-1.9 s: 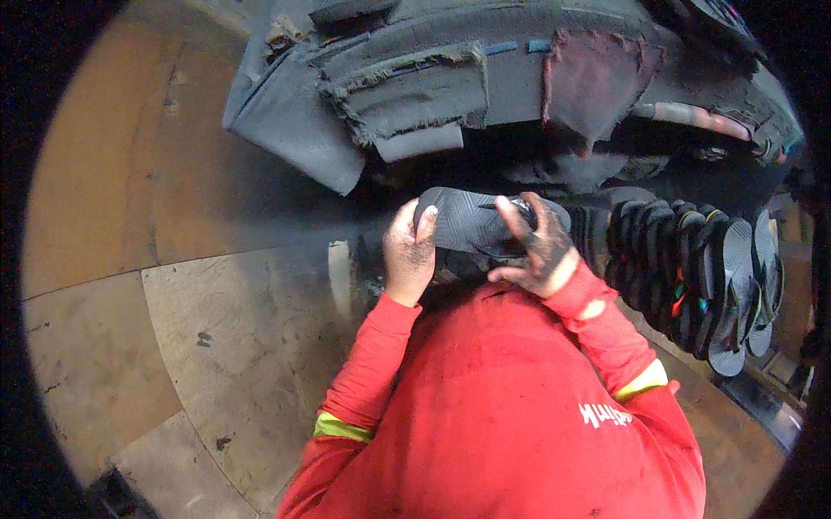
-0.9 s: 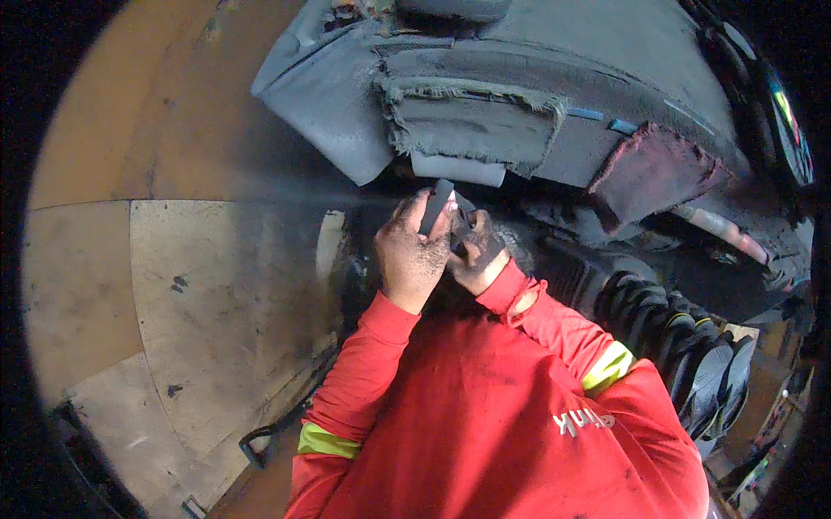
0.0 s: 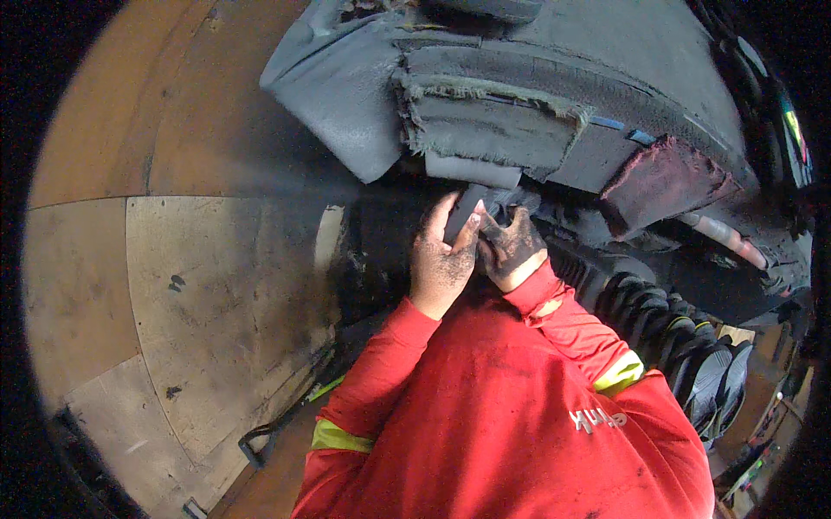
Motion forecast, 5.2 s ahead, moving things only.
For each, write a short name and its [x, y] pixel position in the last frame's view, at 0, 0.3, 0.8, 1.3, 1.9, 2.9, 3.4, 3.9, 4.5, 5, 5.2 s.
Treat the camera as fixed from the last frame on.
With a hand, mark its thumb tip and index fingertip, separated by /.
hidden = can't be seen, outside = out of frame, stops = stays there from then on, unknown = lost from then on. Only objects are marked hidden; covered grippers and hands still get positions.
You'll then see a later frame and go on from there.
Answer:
black flip-flop with white-printed strap: [483, 214] [482, 212] [457, 227] [476, 217] [506, 225] [408, 255] [383, 307] [424, 295] [467, 276] [430, 286] [436, 291]
left hand: [476, 217]/[463, 199] [474, 208]/[457, 194] [466, 204]/[453, 199] [470, 218]/[456, 203] [478, 200]/[467, 204] [351, 296]/[341, 285] [317, 289]/[386, 262] [427, 260]/[440, 224] [471, 232]/[476, 202] [454, 255]/[448, 200] [457, 238]/[449, 192]
right hand: [483, 243]/[473, 203] [475, 238]/[462, 200] [452, 276]/[455, 224] [484, 231]/[459, 200] [484, 264]/[475, 211] [402, 297]/[342, 292] [371, 362]/[350, 329] [422, 297]/[462, 213] [461, 264]/[475, 189] [432, 301]/[462, 200] [440, 285]/[455, 188]

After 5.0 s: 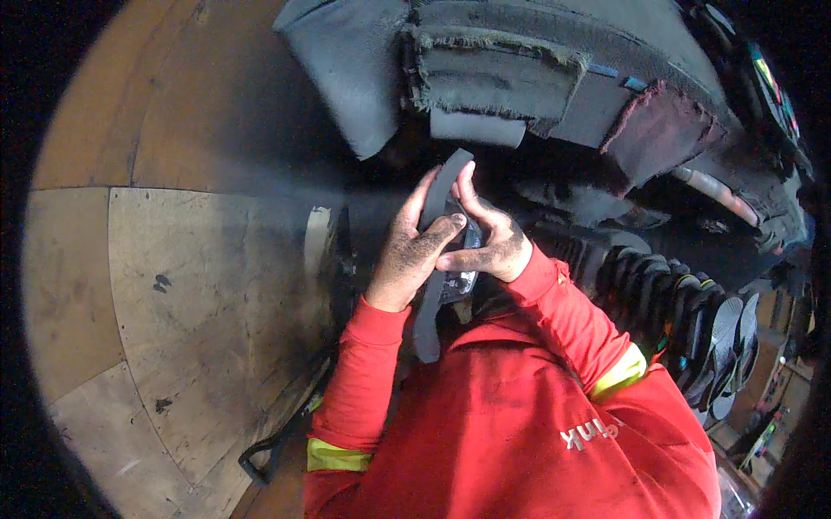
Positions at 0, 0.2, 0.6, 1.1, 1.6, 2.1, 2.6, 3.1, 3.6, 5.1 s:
black flip-flop with white-printed strap: [438, 257] [445, 261] [464, 242] [458, 257] [461, 235] [452, 247] [475, 236] [453, 240] [468, 234] [486, 192]
left hand: [462, 218]/[450, 167] [464, 200]/[450, 160] [476, 181]/[472, 158] [471, 214]/[458, 166] [475, 213]/[457, 164] [470, 182]/[458, 165] [479, 195]/[471, 167] [459, 200]/[444, 158] [478, 167]/[474, 158] [482, 190]/[468, 165]
right hand: [441, 273]/[462, 170] [450, 253]/[454, 158] [470, 208]/[461, 159] [464, 270]/[469, 173] [468, 259]/[470, 167] [453, 279]/[440, 187] [478, 251]/[472, 164] [454, 265]/[454, 171] [474, 213]/[452, 161] [486, 239]/[473, 192]

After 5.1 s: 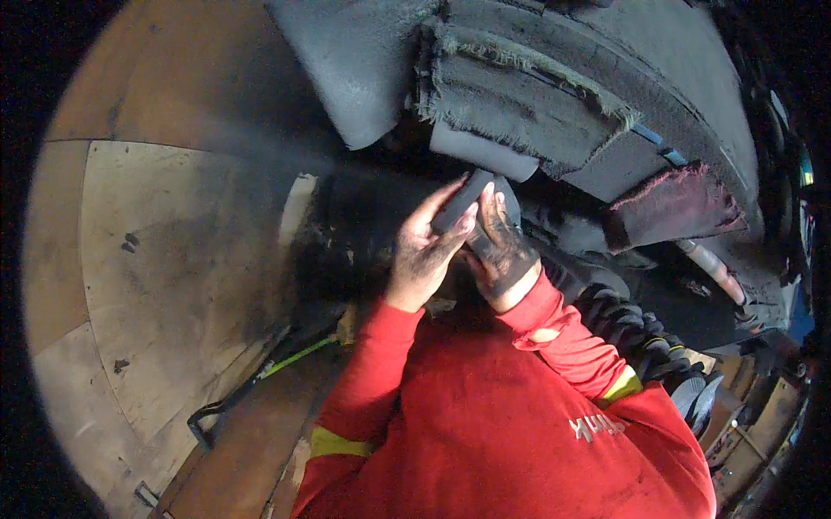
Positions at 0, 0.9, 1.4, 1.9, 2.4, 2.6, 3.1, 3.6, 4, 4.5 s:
black flip-flop with white-printed strap: [478, 214] [481, 214] [357, 326] [615, 186] [601, 229] [569, 268] [529, 325] [504, 307] [473, 365] [474, 328]
left hand: [474, 216]/[466, 181] [420, 238]/[407, 204] [214, 293]/[204, 225] [514, 295]/[515, 262] [491, 250]/[494, 221] [517, 156]/[516, 118] [444, 186]/[447, 187] [303, 175]/[316, 185] [431, 313]/[429, 288] [354, 267]/[369, 264]
right hand: [467, 260]/[464, 210] [442, 260]/[413, 227] [434, 373]/[468, 289] [606, 243]/[599, 225] [606, 302]/[614, 256] [580, 337]/[587, 291] [537, 373]/[549, 323] [536, 375]/[545, 326] [516, 389]/[517, 342] [523, 383]/[525, 339]

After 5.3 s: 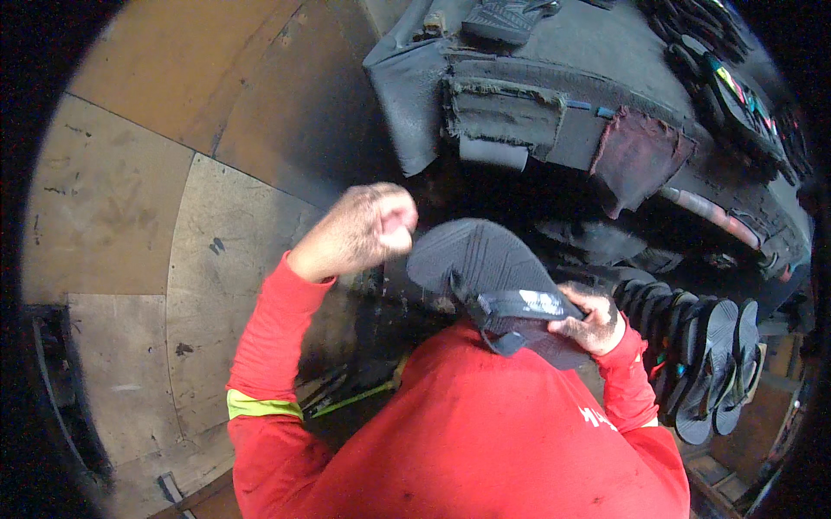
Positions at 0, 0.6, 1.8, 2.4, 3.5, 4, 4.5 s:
black flip-flop with white-printed strap: [500, 292] [486, 248] [485, 226] [502, 218] [498, 211] [515, 220] [596, 157]
left hand: [396, 233]/[388, 225] [448, 244]/[465, 218] [498, 196]/[487, 200] [497, 201]/[495, 200] [502, 201]/[497, 200] [477, 210]/[489, 202] [485, 73]/[478, 75]
right hand: [553, 329]/[546, 295] [540, 300]/[531, 273] [509, 199]/[491, 195] [506, 201]/[492, 198] [506, 195]/[488, 194] [519, 240]/[535, 204] [591, 232]/[575, 207]

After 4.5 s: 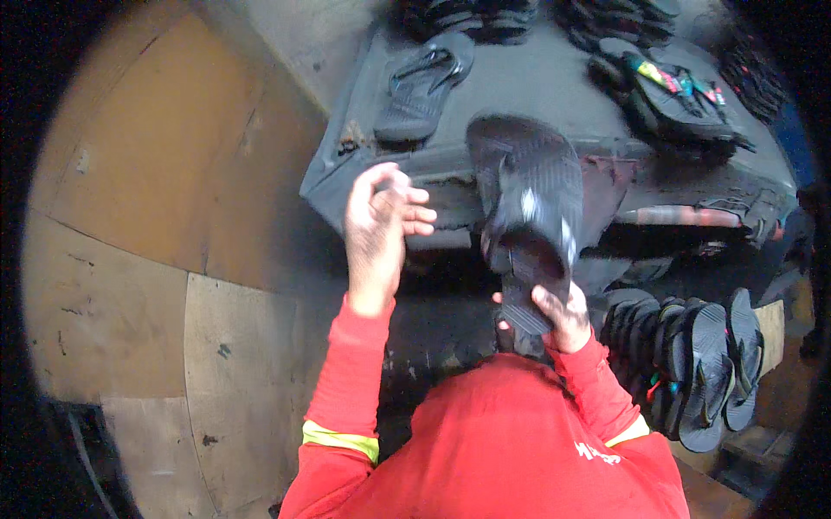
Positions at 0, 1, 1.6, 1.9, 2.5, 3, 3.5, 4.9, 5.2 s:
black flip-flop with white-printed strap: [530, 218] [543, 200] [534, 232] [636, 256] [741, 409] [730, 395] [742, 382] stops
black flip-flop with white-printed strap: [423, 88] [455, 204] [474, 185] [630, 186] [748, 356] [742, 336] stops
black flip-flop with multicolored strap: [660, 91] [660, 91] [660, 91] [660, 91] [660, 91] [660, 91] [660, 91] [442, 303] [435, 288]
left hand: [395, 183]/[399, 176] [478, 304]/[428, 254] [500, 220]/[461, 203] [592, 243]/[581, 226] [755, 371]/[768, 379] [687, 349]/[710, 364] [704, 349]/[723, 324] [444, 290]/[428, 280] [438, 271]/[427, 263]
right hand: [539, 292]/[523, 269] [540, 290]/[540, 243] [508, 311]/[518, 252] [608, 344]/[609, 293] [685, 439]/[722, 429] [676, 434]/[705, 411] [670, 433]/[712, 440] [441, 337]/[441, 281] [433, 322]/[432, 274]

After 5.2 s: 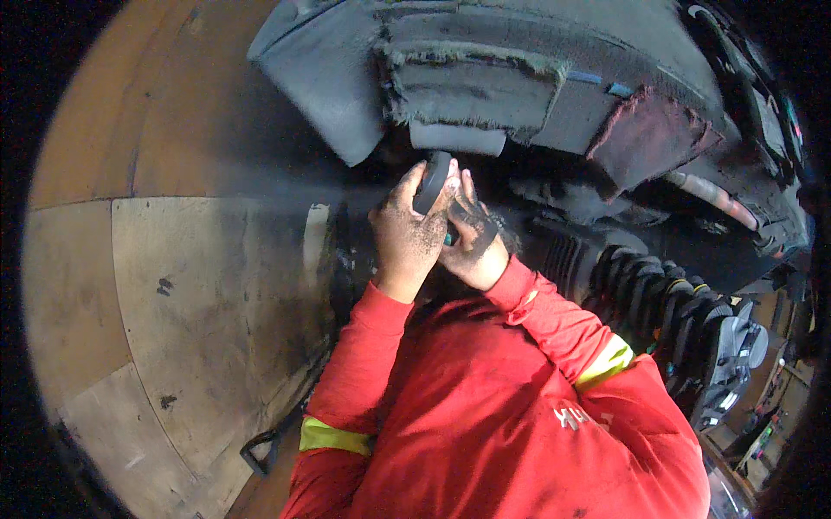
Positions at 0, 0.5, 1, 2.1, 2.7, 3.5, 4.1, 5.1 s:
black flip-flop with multicolored strap: [438, 201] [442, 196] [444, 193] [445, 204] [461, 199] [457, 203] [458, 195] [455, 189]
left hand: [450, 181]/[432, 167] [453, 169]/[441, 165] [451, 171]/[438, 165] [456, 183]/[429, 161] [468, 167]/[446, 164] [462, 169]/[445, 170] [459, 201]/[438, 172] [459, 172]/[443, 162]
right hand: [426, 241]/[434, 181] [432, 242]/[441, 173] [437, 241]/[443, 173] [441, 244]/[447, 181] [457, 228]/[457, 191] [449, 241]/[447, 192] [457, 236]/[456, 185] [455, 230]/[455, 178]

